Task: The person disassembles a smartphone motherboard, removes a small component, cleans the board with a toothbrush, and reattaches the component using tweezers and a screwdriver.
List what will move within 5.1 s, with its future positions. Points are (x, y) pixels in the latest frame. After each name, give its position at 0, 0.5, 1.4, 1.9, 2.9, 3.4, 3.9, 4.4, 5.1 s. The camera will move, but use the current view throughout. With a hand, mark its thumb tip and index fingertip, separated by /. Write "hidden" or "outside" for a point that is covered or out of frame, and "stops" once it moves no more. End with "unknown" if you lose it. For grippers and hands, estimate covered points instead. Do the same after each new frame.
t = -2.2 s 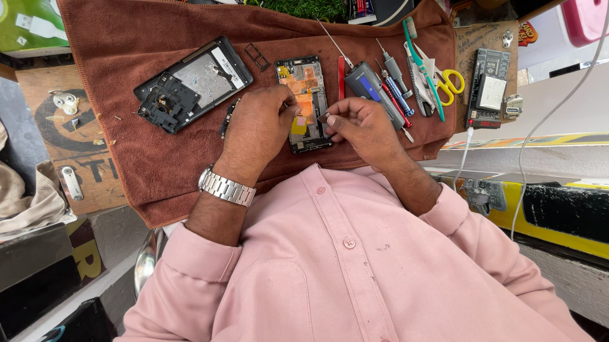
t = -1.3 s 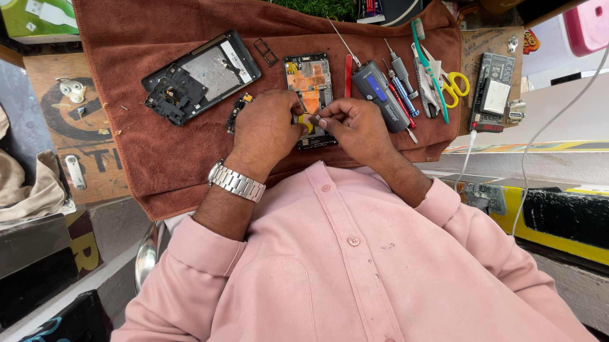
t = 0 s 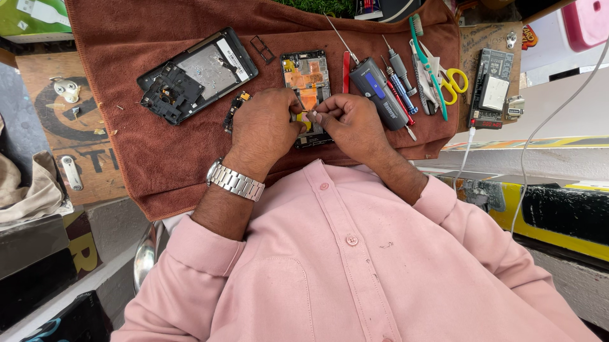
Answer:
right hand: (315, 117)/(318, 116) (313, 119)/(313, 116) (317, 115)/(317, 113) (315, 117)/(315, 113) (317, 114)/(312, 107) (317, 114)/(314, 110) (316, 112)/(315, 108) (323, 111)/(322, 104) (322, 120)/(320, 114)

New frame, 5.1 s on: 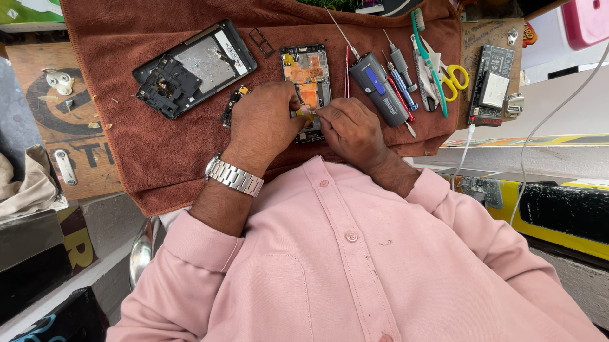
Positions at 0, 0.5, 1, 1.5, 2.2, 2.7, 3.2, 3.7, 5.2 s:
small metal blade piece: (312, 111) (325, 105) (320, 106) (315, 108) (313, 111) (310, 113) (318, 110) (311, 106) (313, 106)
left hand: (308, 122)/(293, 107) (305, 128)/(297, 102) (307, 127)/(304, 92) (306, 127)/(300, 97) stops
right hand: (322, 116)/(320, 110) (330, 109)/(334, 105) (333, 112)/(332, 105) (325, 112)/(322, 107) (321, 119)/(320, 116) (320, 121)/(319, 119) (323, 115)/(323, 110) (317, 116)/(319, 110) (320, 113)/(322, 114)

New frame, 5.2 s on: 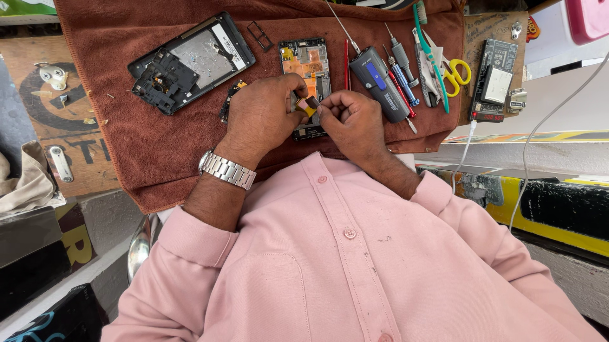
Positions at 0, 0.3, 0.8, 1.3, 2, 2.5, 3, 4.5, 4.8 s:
small metal blade piece: (313, 103) (313, 103) (313, 104) (314, 105) (314, 105) (310, 102) (308, 105) (374, 123) (364, 132)
left hand: (308, 120)/(301, 95) (308, 120)/(301, 95) (308, 121)/(302, 95) (308, 120)/(303, 94) (307, 119)/(301, 97) (307, 119)/(301, 95) (307, 120)/(303, 95) (302, 118)/(308, 98) (311, 119)/(311, 104)
right hand: (320, 110)/(322, 111) (321, 111)/(322, 112) (320, 113)/(322, 112) (322, 113)/(323, 114) (320, 113)/(322, 114) (317, 110)/(320, 111) (315, 113)/(318, 111) (375, 128)/(382, 128) (366, 137)/(372, 139)

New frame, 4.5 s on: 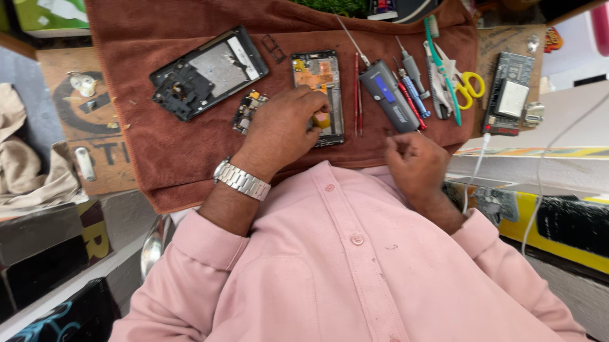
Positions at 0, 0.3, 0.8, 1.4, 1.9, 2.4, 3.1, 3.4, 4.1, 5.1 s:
yellow backing sheet with pink pad: (323, 121) (323, 120) (211, 133) hidden hidden (218, 133) stops
smartphone motherboard: (249, 112) (249, 112) (249, 112) (258, 111) (257, 114) (334, 86) (394, 80) (401, 84) (405, 84) (353, 101)
small metal blade piece: (388, 135) (377, 144) (380, 136) (371, 142) (367, 147) (396, 116) (405, 120) (400, 120) (398, 117) (363, 121)
left hand: (316, 130)/(323, 110) (325, 131)/(325, 117) (215, 143)/(205, 123) (270, 132)/(243, 106) (269, 133)/(234, 84) (317, 78)/(315, 66) (371, 104)/(376, 47) (377, 108)/(385, 54) (386, 98)/(391, 54) (343, 97)/(345, 82)
right hand: (389, 140)/(396, 141) (379, 149)/(385, 151) (384, 142)/(390, 145) (376, 149)/(381, 151) (370, 154)/(377, 155) (402, 126)/(407, 124) (415, 136)/(419, 131) (408, 136)/(413, 129) (407, 135)/(414, 127) (374, 120)/(377, 118)

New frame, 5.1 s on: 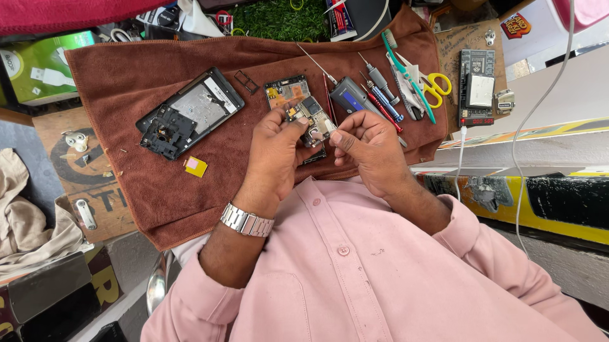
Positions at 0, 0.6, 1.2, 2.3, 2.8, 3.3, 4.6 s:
smartphone motherboard: (311, 121) (229, 93) (283, 104) (297, 115) (325, 127) (334, 131) (337, 131)
small metal blade piece: (327, 136) (328, 122) (324, 131) (357, 131) (372, 133) stops
left hand: (304, 117)/(305, 102) (226, 96)/(223, 81) (273, 101)/(268, 81) (298, 119)/(295, 79) (336, 141)/(305, 112) (343, 144)/(316, 124) (346, 144)/(317, 122)
right hand: (337, 134)/(340, 131) (341, 133)/(341, 120) (335, 139)/(329, 132) (374, 137)/(365, 128) (382, 144)/(391, 140) (373, 145)/(384, 139) (373, 143)/(382, 136)

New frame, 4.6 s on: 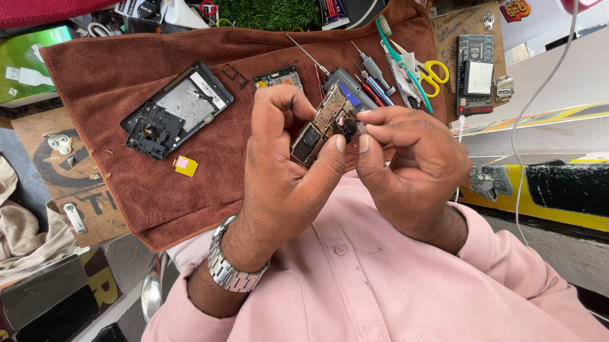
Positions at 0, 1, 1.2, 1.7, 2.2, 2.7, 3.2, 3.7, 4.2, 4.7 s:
smartphone motherboard: (325, 126) (133, 148) (138, 143) (177, 138) (199, 128) (195, 126) (195, 126) (189, 124) (175, 126) (179, 128)
small metal blade piece: (361, 128) (335, 120) (321, 125) (318, 131) (317, 130) (318, 129) (207, 111) hidden hidden hidden
left hand: (335, 140)/(304, 117) (138, 153)/(108, 141) (145, 152)/(117, 142) (185, 143)/(164, 138) (196, 138)/(188, 130) (188, 137)/(183, 132) (188, 142)/(180, 137) (182, 141)/(175, 138) (175, 133)/(164, 137) (180, 135)/(168, 138)
right hand: (364, 137)/(373, 130) (343, 125)/(346, 124) (333, 131)/(334, 127) (328, 136)/(328, 132) (326, 134)/(326, 132) (325, 133)/(325, 129) (215, 115)/(204, 101) (233, 106)/(221, 102) (206, 127)/(201, 121) (208, 124)/(203, 120)

